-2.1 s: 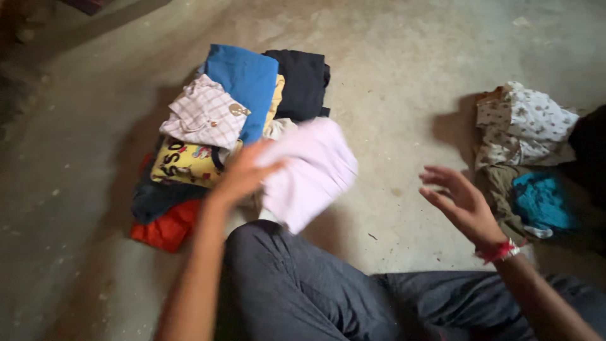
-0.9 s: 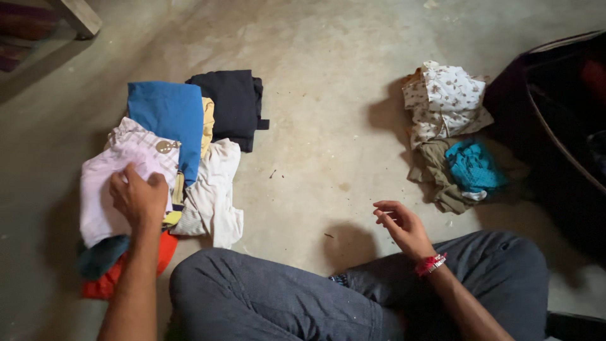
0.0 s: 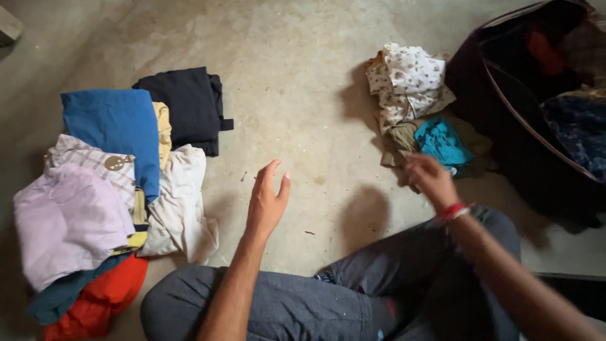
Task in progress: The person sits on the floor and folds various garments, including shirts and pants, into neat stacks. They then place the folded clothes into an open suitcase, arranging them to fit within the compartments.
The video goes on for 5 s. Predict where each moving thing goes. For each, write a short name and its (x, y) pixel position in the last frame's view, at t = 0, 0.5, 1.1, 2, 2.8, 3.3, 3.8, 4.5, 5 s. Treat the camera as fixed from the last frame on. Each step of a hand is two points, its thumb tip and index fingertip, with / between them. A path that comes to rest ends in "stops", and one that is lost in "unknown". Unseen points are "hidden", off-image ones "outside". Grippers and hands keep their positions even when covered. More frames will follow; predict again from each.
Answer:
turquoise patterned garment: (442, 143) (442, 143) (441, 141) (322, 188) (302, 185) (204, 148) (88, 111) (79, 107) (77, 121)
left hand: (286, 176)/(277, 160) (288, 174)/(279, 160) (287, 174)/(279, 160) (319, 198)/(289, 153) (301, 189)/(292, 169) (200, 150)/(172, 137) (82, 108)/(52, 105) (103, 109)/(74, 97) (234, 135)/(216, 127)
right hand: (413, 168)/(409, 159) (448, 156)/(478, 145) (450, 156)/(471, 145) (346, 188)/(332, 170) (329, 194)/(332, 155) (337, 198)/(337, 166) (338, 199)/(337, 170) (353, 197)/(354, 169) (376, 187)/(379, 163)

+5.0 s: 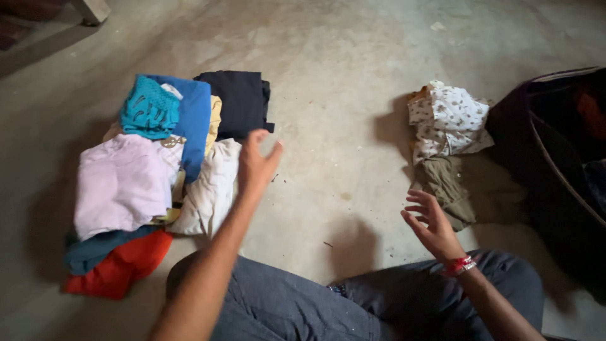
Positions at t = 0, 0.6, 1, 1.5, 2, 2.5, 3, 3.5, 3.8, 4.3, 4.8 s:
white floral shirt: (448, 120) (448, 120) (448, 120) (441, 117) (433, 105) (424, 105) (432, 114) (423, 104) (403, 96) (331, 145) (311, 148)
left hand: (279, 143)/(265, 133) (318, 160)/(297, 143) (320, 160)/(302, 144) (326, 162)/(310, 147) (325, 162)/(310, 147) (321, 162)/(306, 147) (321, 161)/(306, 146) (321, 161)/(307, 147) (316, 156)/(307, 147) (280, 142)/(311, 141) (298, 149)/(295, 134)
right hand: (405, 216)/(411, 193) (456, 159)/(469, 152) (459, 137)/(484, 134) (451, 133)/(467, 131) (436, 124)/(459, 117) (437, 127)/(456, 106) (436, 131)/(460, 115) (421, 113)/(438, 99) (424, 97)/(421, 92) (348, 149)/(336, 142) (334, 162)/(339, 141)

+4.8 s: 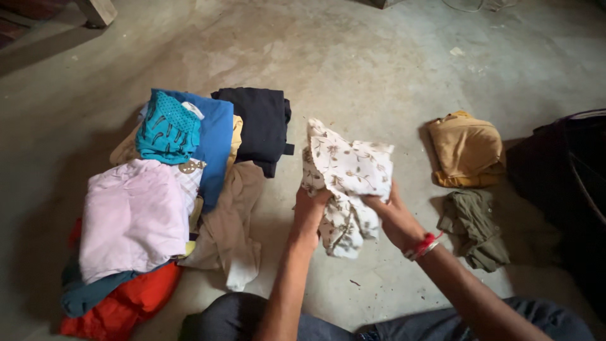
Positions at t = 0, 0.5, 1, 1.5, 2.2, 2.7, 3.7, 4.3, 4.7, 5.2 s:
white floral shirt: (346, 182) (316, 179) (283, 176) (306, 176) stops
folded tan garment: (467, 146) (467, 146) (467, 146) (467, 146) (467, 146) (468, 134) (401, 135) (294, 167) (271, 174) (255, 185)
left hand: (337, 187)/(331, 168) (311, 173)/(281, 160) (290, 173)/(260, 162) (299, 176)/(291, 164) (319, 181)/(321, 178) (321, 182)/(323, 179) (314, 175)/(316, 170) (278, 169)/(268, 171) (259, 172)/(233, 168) (270, 174)/(249, 162)
right hand: (369, 199)/(374, 175) (333, 181)/(328, 169) (286, 199)/(296, 180) (334, 198)/(345, 175) (436, 166)/(453, 151) (479, 147)/(505, 150) (419, 137)/(416, 134) (327, 167)/(327, 161) (298, 178)/(301, 174) (307, 197)/(311, 190)

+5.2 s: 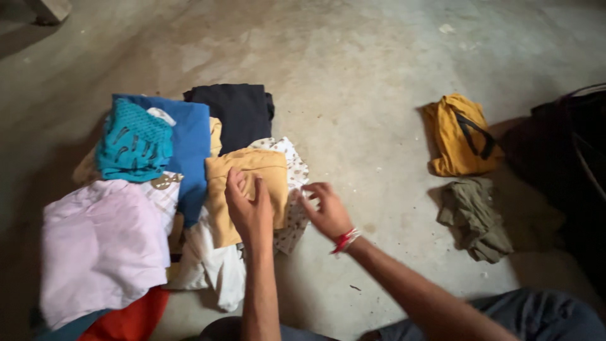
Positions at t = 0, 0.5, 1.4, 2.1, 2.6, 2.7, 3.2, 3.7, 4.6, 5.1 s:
mustard shirt with black trim: (461, 135) (461, 135) (461, 134) (458, 133) (444, 138) (437, 141) (369, 200) (318, 198) (242, 180) (243, 190)
left hand: (259, 177)/(235, 166) (274, 180)/(264, 167) (291, 178)/(296, 172) (293, 176)/(298, 170) (294, 176)/(297, 169) (295, 177)/(297, 170) (285, 167)/(280, 159) (288, 165)/(292, 153) (237, 166)/(207, 153) (291, 175)/(296, 165)
right hand: (300, 197)/(304, 190) (441, 158)/(452, 145) (466, 149)/(492, 137) (469, 144)/(476, 149) (457, 137)/(458, 133) (451, 141)/(450, 135) (397, 198)/(385, 181) (334, 209)/(342, 182) (252, 206)/(264, 175) (342, 223)/(341, 207)

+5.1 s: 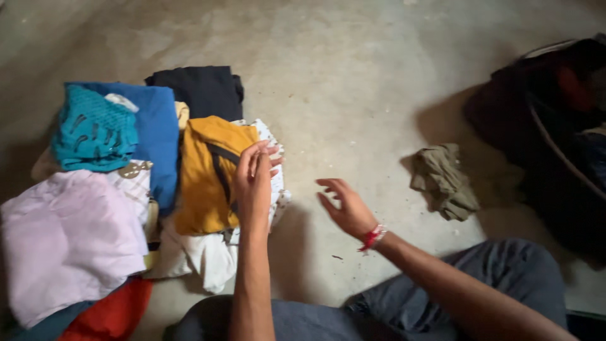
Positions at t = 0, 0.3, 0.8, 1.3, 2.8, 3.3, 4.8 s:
olive green garment: (444, 181) (444, 181) (444, 181) (445, 186) (375, 242) (362, 236) (212, 185)
left hand: (263, 153)/(267, 143) (288, 159)/(288, 152) (298, 165)/(299, 159) (300, 166)/(300, 160) (356, 204)/(366, 192) (341, 205)/(350, 197) (267, 177)/(239, 155)
right hand: (320, 197)/(318, 182) (400, 181)/(392, 167) (447, 166)/(433, 143) (447, 162)/(449, 149) (404, 218)/(402, 188) (399, 239)/(398, 230) (401, 237)/(396, 233)

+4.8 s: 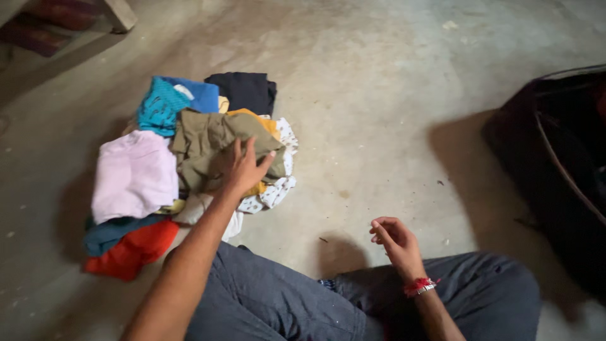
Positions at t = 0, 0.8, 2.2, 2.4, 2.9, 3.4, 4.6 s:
open dark purple suitcase: (559, 175) (559, 175) outside (593, 170) (514, 157) (433, 150) (397, 153)
left hand: (269, 156)/(251, 135) (256, 165)/(249, 147) (258, 157)/(252, 142) (258, 157)/(252, 142) (260, 155)/(253, 140) (260, 155)/(253, 141) (297, 151)/(284, 123)
right hand: (376, 226)/(375, 224) (397, 214)/(400, 200) (541, 174)/(556, 165) (533, 178)/(542, 170) (457, 181)/(459, 174) (411, 214)/(405, 201) (379, 233)/(378, 205)

